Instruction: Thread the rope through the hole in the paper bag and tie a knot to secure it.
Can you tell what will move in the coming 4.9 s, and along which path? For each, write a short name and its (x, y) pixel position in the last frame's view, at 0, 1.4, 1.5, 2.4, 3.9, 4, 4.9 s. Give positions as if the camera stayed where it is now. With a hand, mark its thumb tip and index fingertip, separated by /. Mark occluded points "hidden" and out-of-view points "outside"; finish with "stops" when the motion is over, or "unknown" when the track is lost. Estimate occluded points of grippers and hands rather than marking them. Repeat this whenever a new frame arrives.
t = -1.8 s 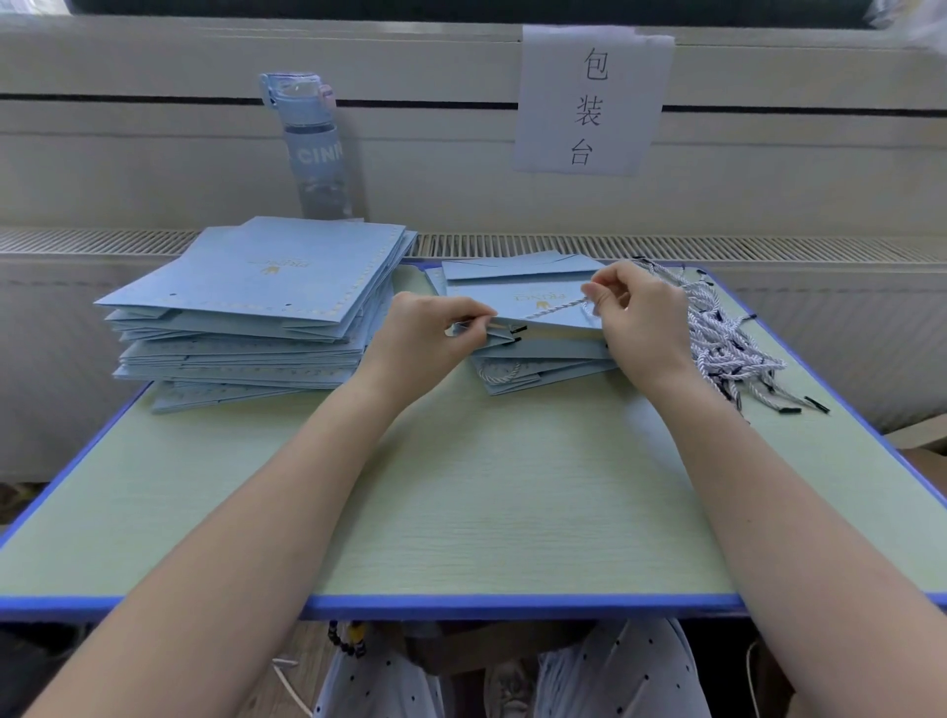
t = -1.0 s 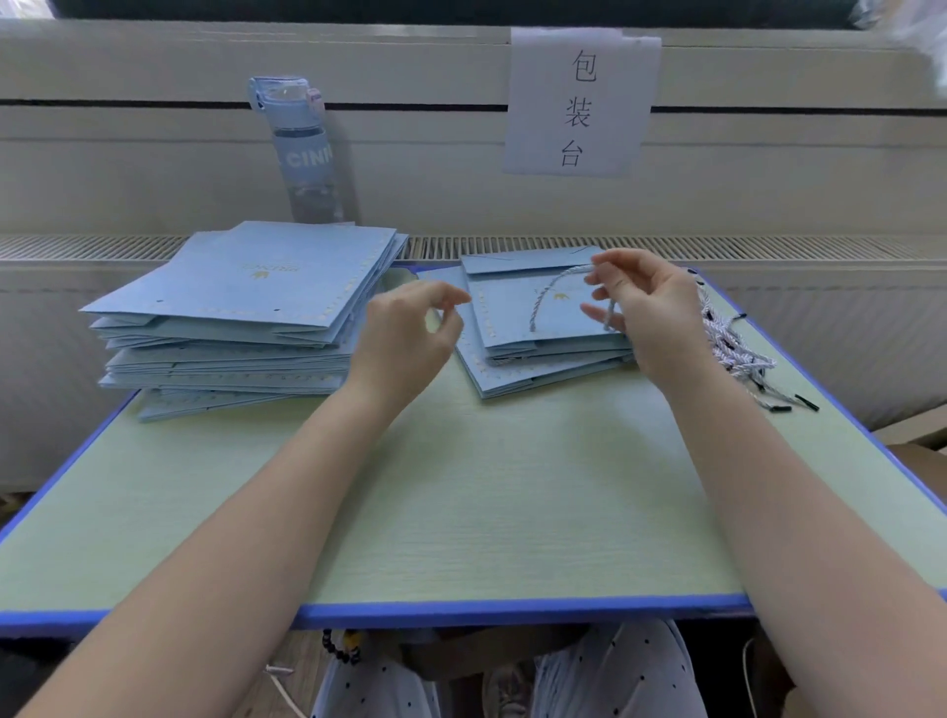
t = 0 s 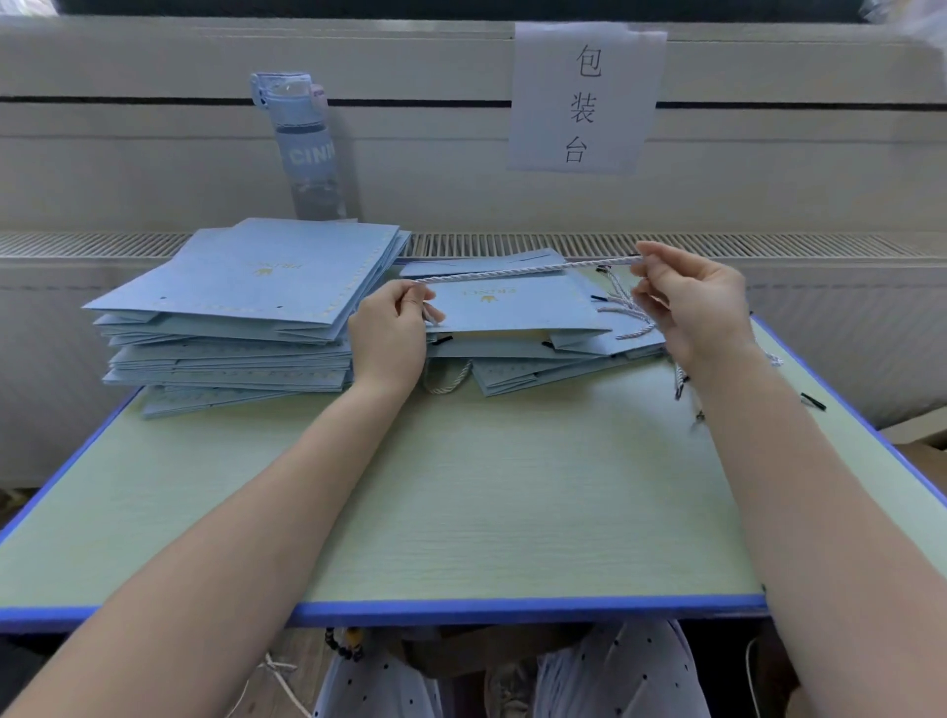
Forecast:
light blue paper bag: (500, 299) (478, 309) (477, 309) (476, 310) (474, 303) (480, 302) (469, 291)
braided rope with black tips: (533, 268) (483, 306) (481, 306) (480, 307) (532, 335) (535, 338) (454, 292)
left hand: (414, 282)/(436, 296) (498, 355)/(511, 340) (498, 353)/(511, 340) (502, 359)/(520, 351) (486, 303)/(490, 302) (489, 304)/(493, 305) (529, 322)/(522, 328)
right hand: (644, 264)/(637, 252) (572, 311)/(541, 305) (571, 310)/(536, 311) (541, 335)/(538, 330) (536, 321)/(523, 334) (532, 324)/(527, 339) (527, 303)/(513, 318)

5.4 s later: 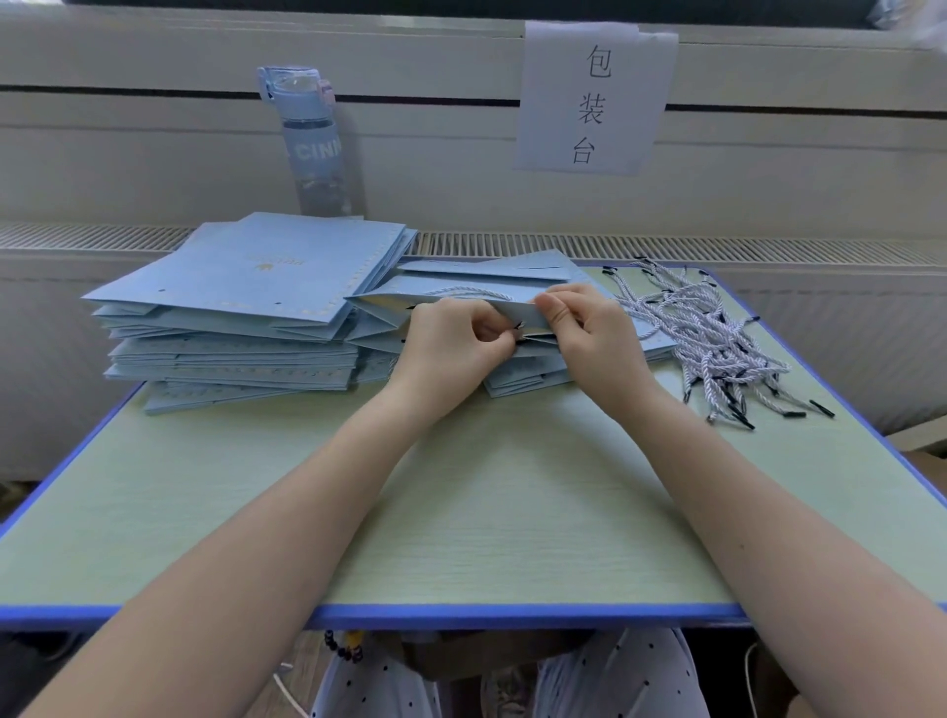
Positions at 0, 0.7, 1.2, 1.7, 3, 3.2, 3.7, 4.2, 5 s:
light blue paper bag: (473, 289) (486, 293) (490, 294) (499, 295) (492, 298) (495, 280) (524, 247) (572, 243) (527, 278)
braided rope with black tips: (466, 292) (500, 294) (533, 321) (580, 294) (522, 297) (520, 280) (515, 321) hidden hidden
left hand: (513, 332)/(512, 335) (485, 295)/(484, 296) (488, 300)/(489, 305) (483, 292)/(487, 293) (492, 334)/(489, 319) (486, 299)/(473, 295) (448, 265)/(443, 211) (531, 358)/(510, 266) (473, 323)/(489, 306)
right hand: (543, 295)/(527, 320) (557, 282)/(526, 304) (568, 330)/(564, 338) (609, 283)/(597, 287) (524, 367)/(514, 328) (547, 315)/(534, 297) (606, 255)/(590, 254) (559, 287)/(586, 256) (610, 279)/(604, 274)

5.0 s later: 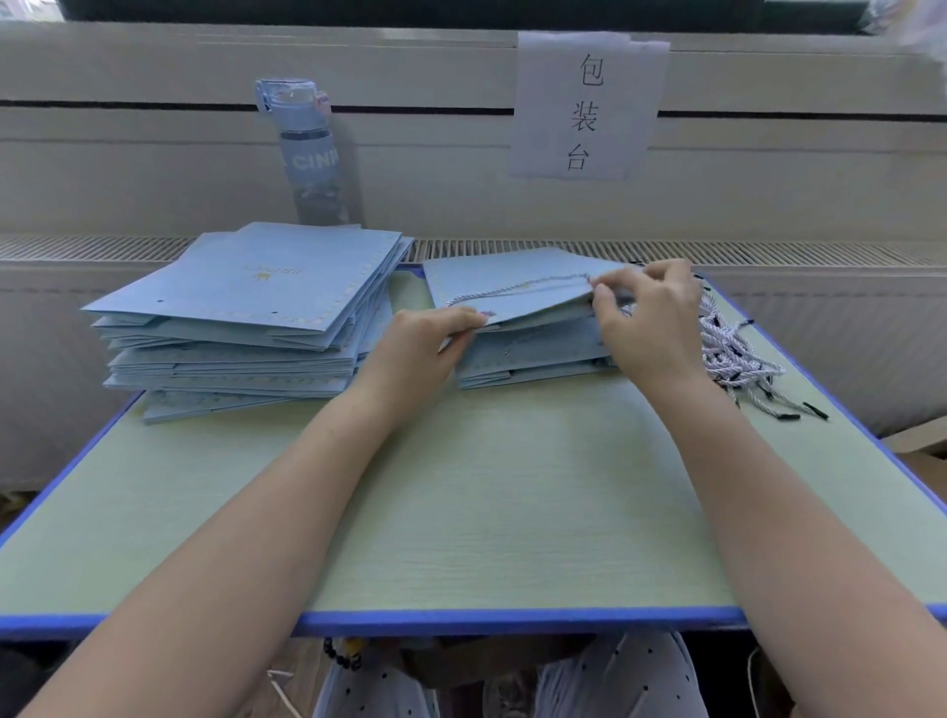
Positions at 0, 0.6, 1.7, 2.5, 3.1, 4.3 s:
light blue paper bag: (521, 284) (508, 297) (506, 297) hidden hidden hidden
light blue paper bag: (260, 274) (260, 274) (273, 291) (468, 294) (511, 283) (517, 289)
left hand: (468, 330)/(484, 313) (443, 355)/(461, 328) (337, 319)/(330, 325) (540, 363)/(534, 323) (493, 322)/(470, 327) (462, 328)/(453, 314)
right hand: (603, 285)/(598, 279) (588, 334)/(582, 327) (470, 378)/(462, 327) (565, 317)/(546, 309) (506, 341)/(506, 301) (668, 350)/(649, 343)

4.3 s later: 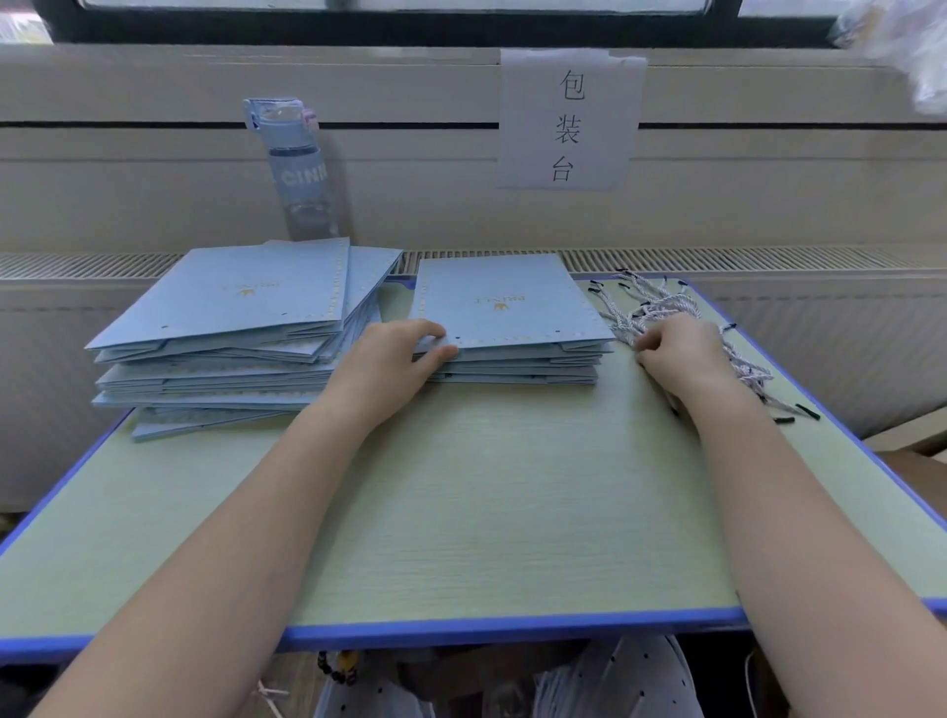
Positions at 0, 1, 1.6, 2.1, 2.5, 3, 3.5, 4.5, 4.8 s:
light blue paper bag: (503, 299) (497, 294) (497, 294) (497, 294) (495, 297) (500, 295) (494, 305) (517, 312) (519, 314)
braided rope with black tips: (645, 343) (571, 282) (538, 348) (498, 321) (514, 326) (505, 344) (526, 327) (513, 352) (513, 357)
left hand: (450, 339)/(442, 325) (484, 325)/(494, 332) (485, 317)/(501, 304) (484, 322)/(485, 317) (463, 350)/(428, 306) (457, 342)/(437, 307) (464, 353)/(462, 348) (492, 367)/(474, 366) (490, 364)/(472, 363)
right hand: (653, 355)/(635, 349) (593, 280)/(587, 273) (549, 295)/(551, 271) (502, 326)/(493, 309) (517, 327)/(506, 319) (509, 344)/(501, 344) (528, 325)/(520, 321) (543, 345)/(498, 342) (551, 350)/(493, 345)

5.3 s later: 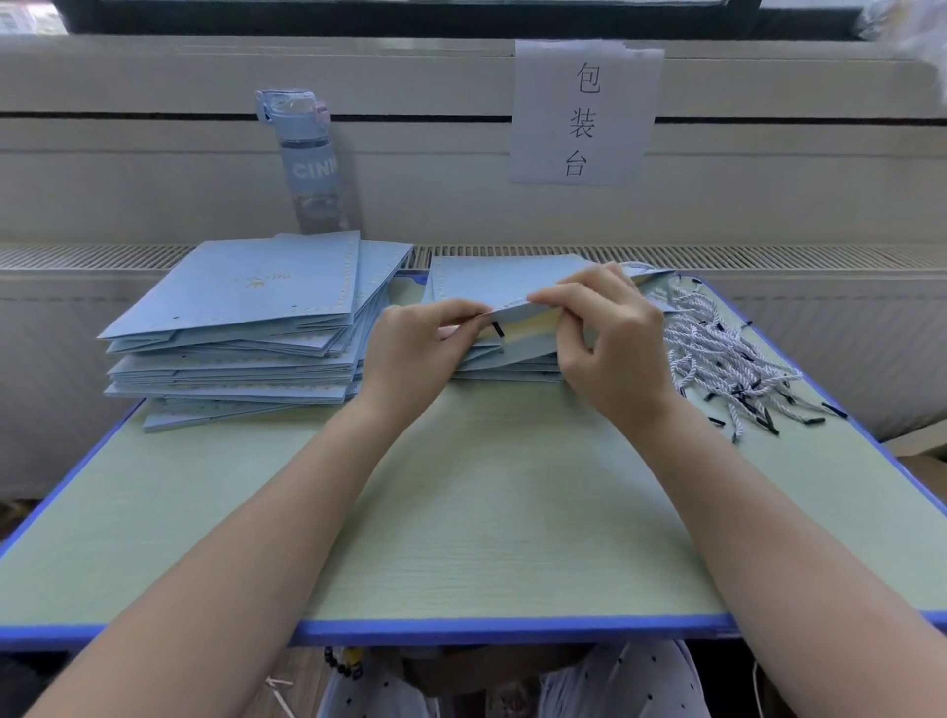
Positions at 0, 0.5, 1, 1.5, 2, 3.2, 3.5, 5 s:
light blue paper bag: (540, 296) (560, 280) (546, 294) (520, 307) (519, 301) (495, 307) (495, 307) (482, 313)
braided rope with black tips: (515, 305) (575, 266) (576, 285) (524, 338) (556, 298) (478, 299) (466, 293) (430, 323)
left hand: (487, 316)/(489, 309) (487, 312)/(491, 308) (475, 306)/(479, 305) (483, 330)/(487, 335) (457, 309)/(464, 308) (461, 288)/(467, 280) (405, 261)/(408, 252) (516, 358)/(520, 363)
right hand: (575, 298)/(542, 288) (513, 332)/(504, 320) (519, 312)/(523, 324) (540, 338)/(516, 331) (589, 285)/(585, 282) (545, 323)/(532, 311) (565, 327)/(558, 322) (545, 354)/(533, 362)

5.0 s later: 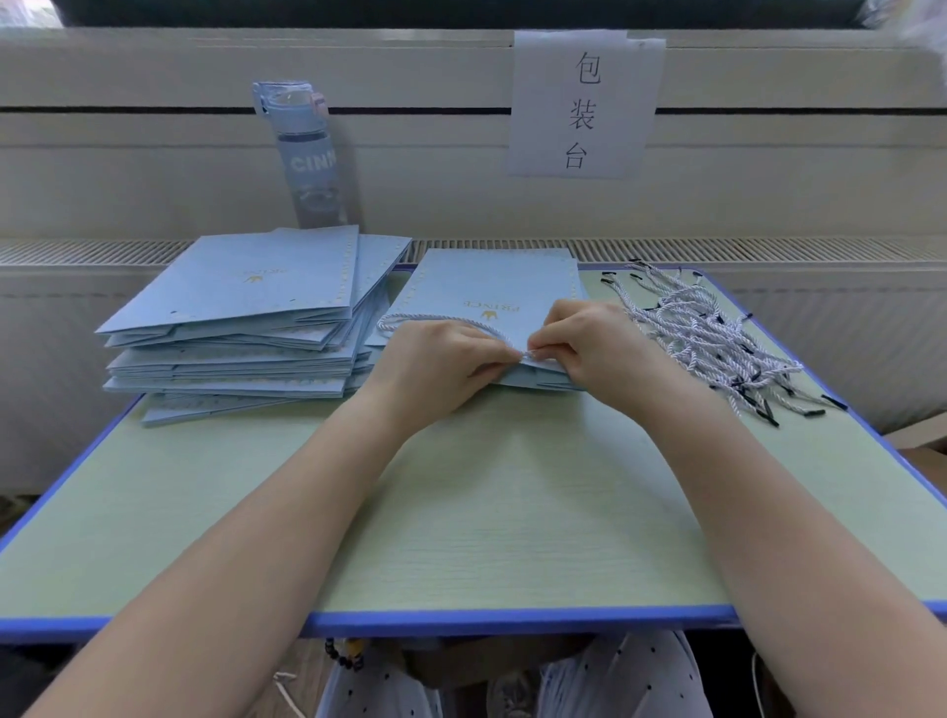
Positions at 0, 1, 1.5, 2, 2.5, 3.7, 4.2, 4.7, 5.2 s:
light blue paper bag: (481, 306) (472, 291) (466, 294) (472, 293) (482, 299) (501, 275) (506, 249) (604, 127) (507, 287)
braided rope with black tips: (429, 317) (519, 309) (510, 312) (503, 309) (509, 296) (531, 272) (499, 249) (559, 167) hidden
left hand: (515, 351)/(519, 356) (490, 295)/(487, 296) (503, 320)/(497, 310) (487, 305)/(490, 288) (464, 286)/(472, 288) (473, 311)/(475, 311) (518, 326)/(525, 304) (516, 320)/(507, 276) (517, 326)/(487, 263)
right hand: (544, 347)/(532, 355) (550, 289)/(536, 307) (542, 293)/(523, 300) (550, 293)/(531, 288) (544, 293)/(535, 274) (630, 284)/(618, 275) (536, 288)/(522, 300) (662, 234)/(640, 238) (548, 333)/(513, 318)

